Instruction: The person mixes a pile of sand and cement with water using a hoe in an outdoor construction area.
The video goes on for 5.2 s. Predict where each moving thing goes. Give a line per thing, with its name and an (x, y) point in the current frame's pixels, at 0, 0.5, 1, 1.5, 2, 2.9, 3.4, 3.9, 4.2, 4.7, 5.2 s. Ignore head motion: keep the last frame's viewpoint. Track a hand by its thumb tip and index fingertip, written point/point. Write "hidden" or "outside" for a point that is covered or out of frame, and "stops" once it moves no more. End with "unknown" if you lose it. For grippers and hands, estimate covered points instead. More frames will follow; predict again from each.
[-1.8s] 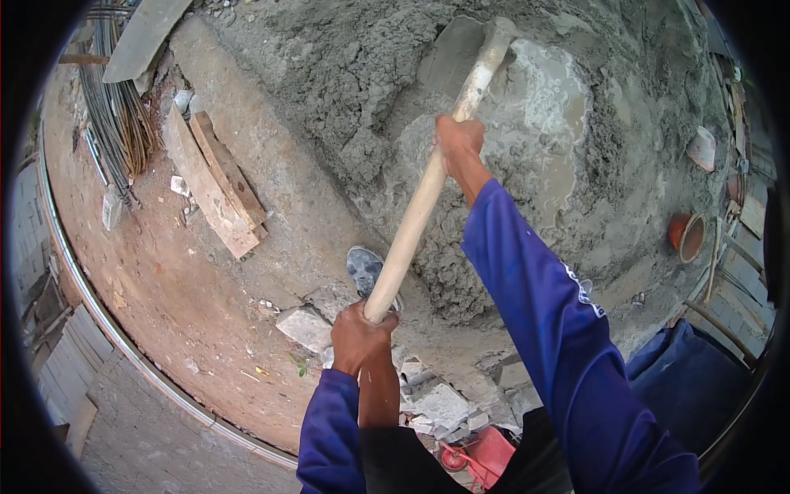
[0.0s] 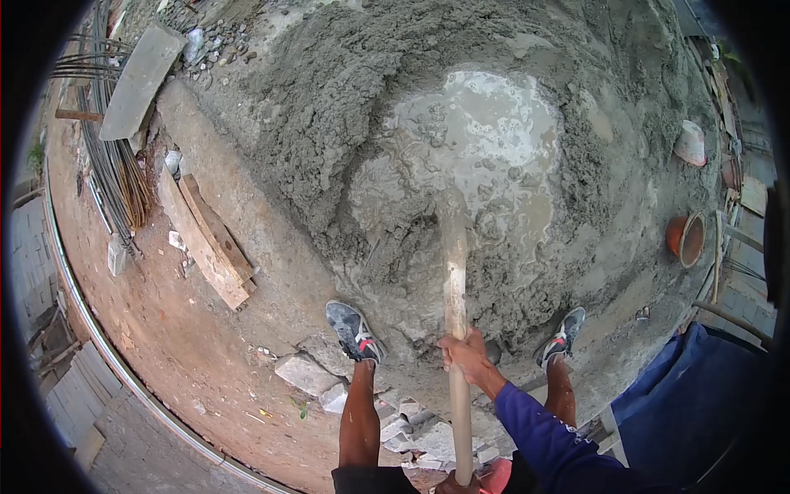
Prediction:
hoe with wooden handle: (457, 315) (445, 141) (453, 226) (564, 106) (571, 184) (620, 273) (589, 298) (639, 269) (553, 304) (635, 301) (547, 356)
left hand: (476, 470)/(467, 466) (435, 284)/(425, 284) (460, 396)/(449, 405) (561, 216)/(544, 226) (556, 318)/(543, 322) (553, 411)/(544, 410) (557, 424)/(539, 423) (561, 403)/(551, 402) (538, 436)/(526, 442) (554, 410)/(544, 405) (463, 460)/(450, 453)
right hand: (439, 335)/(444, 330) (441, 98)/(454, 99) (441, 235)/(456, 225) (550, 76)/(558, 73) (553, 201)/(555, 201) (614, 277)/(616, 274) (572, 292)/(571, 294) (641, 241)/(641, 243) (543, 281)/(542, 283) (636, 280)/(637, 281) (540, 332)/(541, 334)

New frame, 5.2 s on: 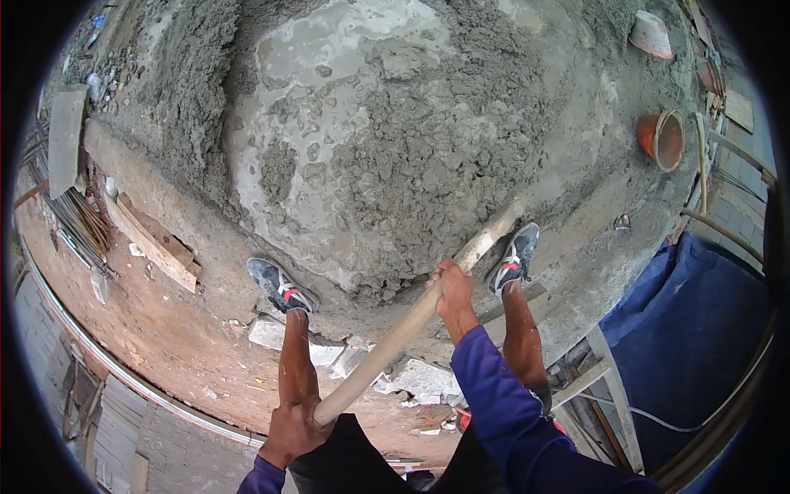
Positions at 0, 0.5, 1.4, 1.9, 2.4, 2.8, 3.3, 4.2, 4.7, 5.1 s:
hoe with wooden handle: (438, 294) (495, 117) (402, 355) (430, 231) (451, 275) (376, 345) (409, 275) (433, 317) (577, 243) (503, 272)
left hand: (335, 418)/(321, 408) (411, 315)/(393, 311) (258, 431)/(251, 426) (401, 397)/(390, 398) (425, 411)/(404, 408) (254, 422)/(248, 418) (352, 412)/(342, 411) (349, 454)/(325, 455) (497, 344)/(477, 336) (475, 392)/(453, 398)
right hand: (439, 262)/(441, 264) (485, 73)/(490, 76) (364, 340)/(371, 345) (417, 212)/(423, 213) (452, 244)/(451, 246) (380, 322)/(383, 325) (404, 253)/(408, 254) (426, 285)/(429, 291) (579, 213)/(581, 216) (492, 251)/(494, 255)

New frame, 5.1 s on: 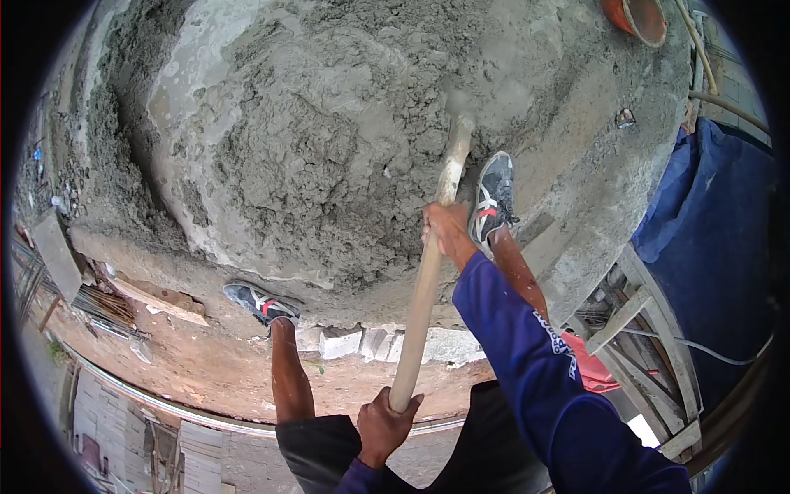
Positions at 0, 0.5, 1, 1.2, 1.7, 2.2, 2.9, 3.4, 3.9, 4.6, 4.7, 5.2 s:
hoe with wooden handle: (438, 235) (377, 336) (403, 278) (439, 190) (353, 340) (293, 377) (273, 161) (352, 283) (357, 221) (135, 116) (118, 108) (191, 183)
left hand: (424, 396)/(401, 402) outside/(316, 489) (305, 408)/(294, 400) (389, 371)/(376, 365) (353, 478)/(336, 475) (229, 429)/(221, 419) (328, 346)/(321, 339) (422, 437)/(415, 441) (390, 389)/(385, 382) (225, 309)/(209, 303) (175, 257)/(161, 247) (289, 371)/(269, 366)
right hand: (427, 208)/(430, 212) (380, 279)/(383, 282) (356, 260)/(372, 258) (425, 157)/(435, 158) (353, 293)/(355, 296) (248, 376)/(255, 378) (246, 138)/(261, 128) (337, 297)/(345, 294) (343, 191)/(354, 192) (127, 88)/(142, 78) (118, 87)/(131, 78) (197, 253)/(213, 228)

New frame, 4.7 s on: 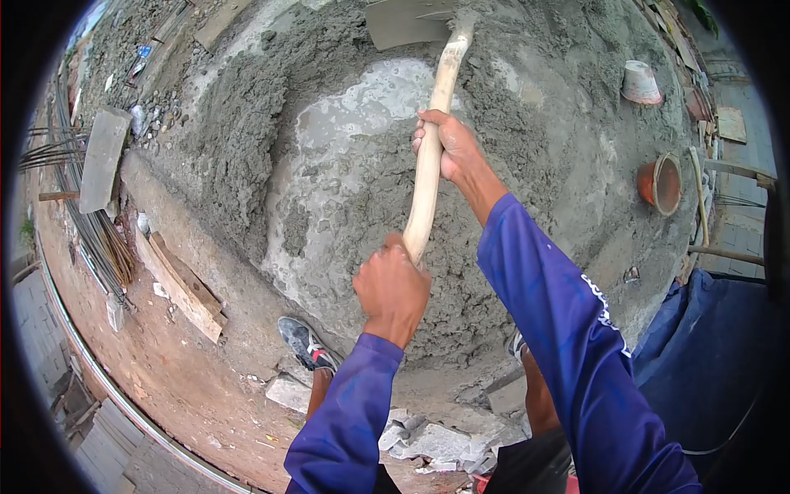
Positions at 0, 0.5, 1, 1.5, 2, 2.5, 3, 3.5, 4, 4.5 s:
hoe with wooden handle: (432, 136) (438, 228) (383, 142) (416, 221) (414, 238) (343, 154) (395, 252) (283, 167) (365, 251) (282, 189)
left hand: (413, 269)/(397, 255) (438, 390)/(425, 383) (383, 317)/(372, 308) (428, 362)/(416, 349) (425, 420)/(413, 411) (376, 261)/(367, 273) (436, 404)/(428, 414) (302, 277)/(298, 283) (416, 396)/(405, 401) (318, 329)/(309, 330)
right hand: (420, 114)/(424, 116) (421, 276)/(428, 266) (367, 164)/(374, 171) (400, 244)/(409, 246) (381, 265)/(391, 256) (335, 117)/(343, 118) (378, 265)/(389, 254) (285, 121)/(291, 121) (347, 247)/(354, 246) (269, 164)/(277, 162)

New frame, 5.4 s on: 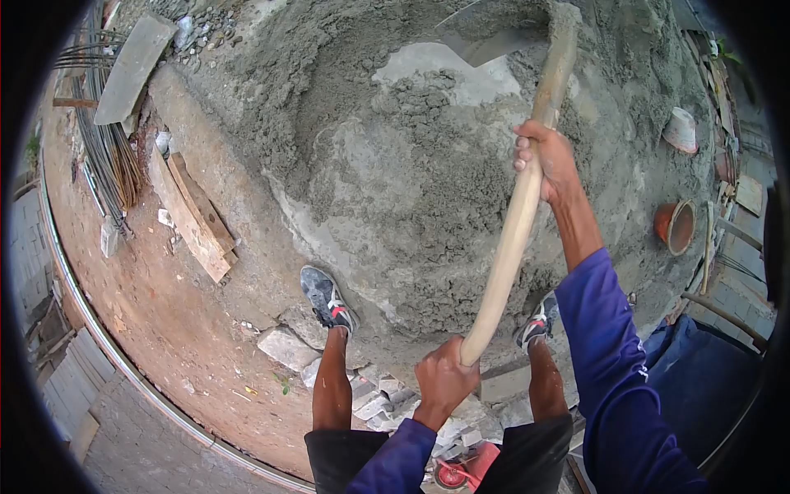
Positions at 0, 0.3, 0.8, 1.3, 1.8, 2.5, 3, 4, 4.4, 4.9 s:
hoe with wooden handle: (531, 173) (480, 273) (589, 210) (455, 307) (492, 252) (489, 304) (589, 241) (530, 274) (597, 233) (577, 298)
left hand: (479, 360)/(467, 360) (500, 414)/(484, 417) (527, 338)/(512, 332) (323, 405)/(316, 396) (440, 390)/(428, 389) (466, 441)/(457, 441) (529, 330)/(520, 321) (465, 399)/(457, 400) (554, 326)/(538, 326) (512, 409)/(503, 409)
right hand: (516, 135)/(518, 138) (459, 256)/(463, 256) (585, 177)/(587, 178) (450, 289)/(455, 291) (483, 237)/(488, 238) (482, 299)/(485, 299) (587, 220)/(589, 222) (521, 262)/(524, 265) (595, 211)/(593, 214) (580, 295)/(581, 293)

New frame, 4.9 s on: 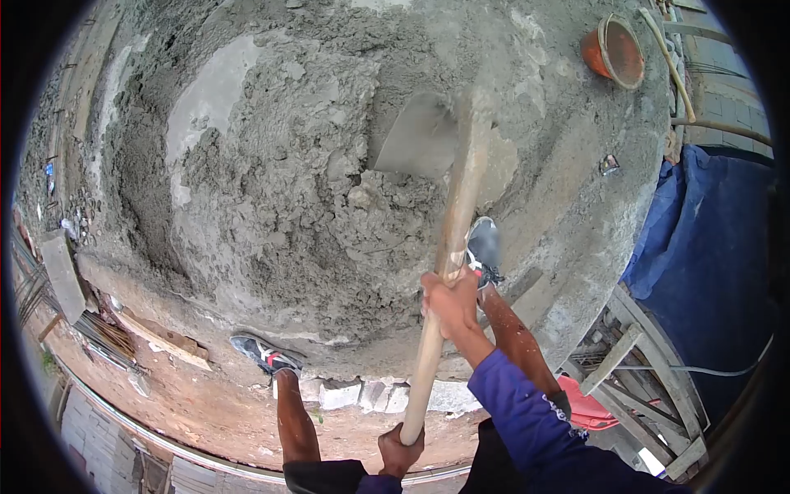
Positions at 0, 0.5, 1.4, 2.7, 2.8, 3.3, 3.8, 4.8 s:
hoe with wooden handle: (452, 257) (442, 221) (322, 341) (324, 329) (296, 352) (260, 357) (351, 239) (349, 397)
left hand: (424, 420)/(416, 421) (428, 367)/(411, 369) (300, 470)/(294, 471) (278, 443)/(270, 438) (242, 441)/(235, 436) (238, 466)/(233, 468) (347, 391)/(339, 386) outside
right hand: (425, 269)/(434, 260) (433, 182)/(434, 185) (320, 304)/(324, 306) (342, 277)/(343, 281) (300, 318)/(305, 321) (250, 341)/(254, 345) (343, 180)/(346, 181) (336, 381)/(341, 385)

